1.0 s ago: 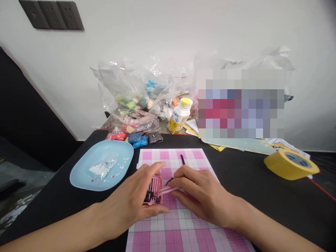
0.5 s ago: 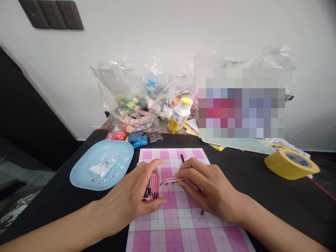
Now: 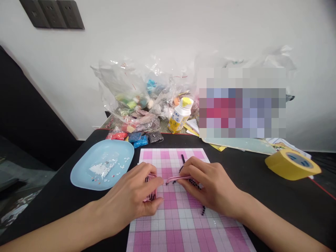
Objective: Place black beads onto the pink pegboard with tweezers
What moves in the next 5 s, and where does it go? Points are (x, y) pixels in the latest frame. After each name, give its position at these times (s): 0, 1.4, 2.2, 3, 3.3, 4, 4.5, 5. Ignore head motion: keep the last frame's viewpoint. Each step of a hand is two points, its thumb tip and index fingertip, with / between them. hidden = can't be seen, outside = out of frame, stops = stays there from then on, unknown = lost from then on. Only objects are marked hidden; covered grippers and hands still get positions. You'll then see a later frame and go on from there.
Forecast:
small pink ridged tray of black beads: (150, 188) (151, 190) (151, 190) (150, 181) (148, 180) (153, 192) (153, 192) (151, 195)
pink tweezers: (179, 178) (178, 180) (179, 179) (177, 185) (176, 189) (170, 188) (170, 188) (179, 180)
left hand: (155, 191)/(163, 187) (153, 192)/(164, 192) (155, 191)/(165, 179) (167, 203)/(160, 161) (167, 200)/(157, 159) (169, 224)/(163, 162) (169, 222)/(163, 162) (156, 199)/(166, 185)
right hand: (180, 178)/(181, 177) (179, 180)/(179, 180) (180, 179)/(180, 178) (178, 187)/(178, 185) (178, 191)/(178, 188) (177, 188)/(171, 184) (176, 191)/(170, 186) (183, 180)/(180, 180)

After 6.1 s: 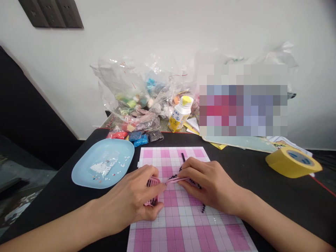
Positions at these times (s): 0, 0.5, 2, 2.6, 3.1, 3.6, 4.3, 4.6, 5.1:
small pink ridged tray of black beads: (152, 191) (152, 190) (151, 185) stops
pink tweezers: (179, 180) (189, 172) stops
left hand: (156, 196)/(164, 195) (153, 191)/(164, 179) (153, 185)/(167, 178) stops
right hand: (182, 179)/(180, 179) (184, 170)/(190, 170) (183, 172)/(185, 171) (184, 171)/(188, 171) (184, 172)/(185, 170) (183, 172)/(185, 171) (183, 171)/(186, 171) (184, 172)/(188, 171) unknown

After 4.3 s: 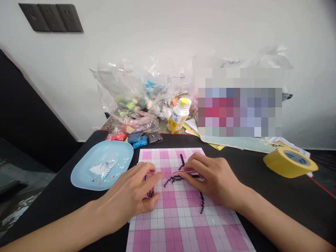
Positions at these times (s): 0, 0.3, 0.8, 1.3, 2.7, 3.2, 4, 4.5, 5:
pink tweezers: (186, 172) (186, 173) (185, 173) (184, 173) (183, 174) (181, 175) stops

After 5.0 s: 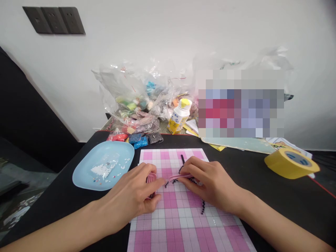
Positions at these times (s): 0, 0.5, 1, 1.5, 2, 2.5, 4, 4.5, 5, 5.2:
pink tweezers: (180, 176) (180, 177) (179, 178) (180, 176) (179, 178) (179, 178) (179, 181) (179, 182) (187, 181) (204, 137)
left hand: (153, 188)/(165, 184) (153, 188)/(165, 185) (152, 188)/(165, 185) (152, 189)/(164, 187) (152, 188)/(165, 186) (152, 189)/(165, 187) (154, 189)/(162, 190) (153, 190)/(160, 194) stops
right hand: (180, 177)/(182, 176) (180, 177)/(182, 177) (179, 178)/(180, 178) (180, 176)/(182, 175) (180, 178)/(182, 177) (180, 179)/(181, 179) (179, 183)/(181, 182) (179, 184)/(181, 182) (186, 175)/(184, 176) (205, 140)/(197, 137)

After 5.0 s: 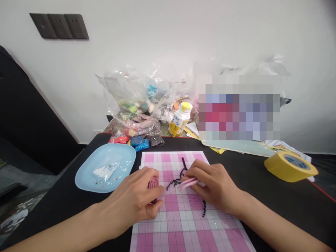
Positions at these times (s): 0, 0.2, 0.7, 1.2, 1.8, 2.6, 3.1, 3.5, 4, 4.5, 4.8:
pink tweezers: (188, 183) (205, 140) (207, 123) (210, 122) (215, 120) (203, 143) (174, 176) (168, 183) (165, 183) (177, 175) (180, 183)
left hand: (154, 193)/(161, 197) (153, 195)/(161, 199) (151, 196)/(161, 198) (150, 197)/(161, 198) (151, 197)/(162, 198) (151, 198)/(165, 187) (167, 228)/(160, 165) (171, 227)/(159, 164) (170, 230)/(160, 164) (160, 204)/(162, 164) (154, 199)/(164, 185)
right hand: (187, 177)/(185, 179) (206, 143)/(198, 140) (212, 131)/(208, 119) (210, 130)/(211, 115) (219, 129)/(215, 121) (197, 149)/(198, 146) (183, 180)/(176, 175) (181, 187)/(171, 181) (181, 189)/(168, 181) (187, 177)/(180, 176) (185, 183)/(183, 184)

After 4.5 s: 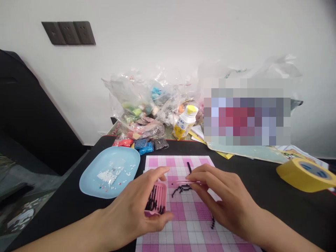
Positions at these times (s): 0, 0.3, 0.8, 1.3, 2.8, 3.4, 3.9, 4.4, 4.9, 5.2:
small pink ridged tray of black beads: (156, 198) (155, 199) (156, 199) (155, 198) (155, 198) (155, 202) (158, 205) (158, 203) (158, 202) (156, 201)
pink tweezers: (185, 182) (187, 190) (186, 193) (186, 193) (182, 193) (184, 188) (178, 201) (175, 205) (177, 203) (182, 192)
left hand: (166, 212)/(169, 170) (159, 206)/(170, 192) (159, 205)/(165, 206) (157, 203)/(163, 206) (158, 201)/(169, 204) (157, 204)/(169, 197) (168, 235)/(173, 180) (167, 230)/(175, 180) (167, 226)/(175, 180) (161, 207)/(174, 184)
right hand: (196, 185)/(188, 183) (192, 191)/(190, 191) (190, 194)/(188, 195) (190, 193)/(187, 193) (187, 195)/(185, 196) (191, 191)/(186, 186) (188, 202)/(178, 197) (187, 206)/(177, 203) (189, 203)/(179, 200) (191, 193)/(184, 189)

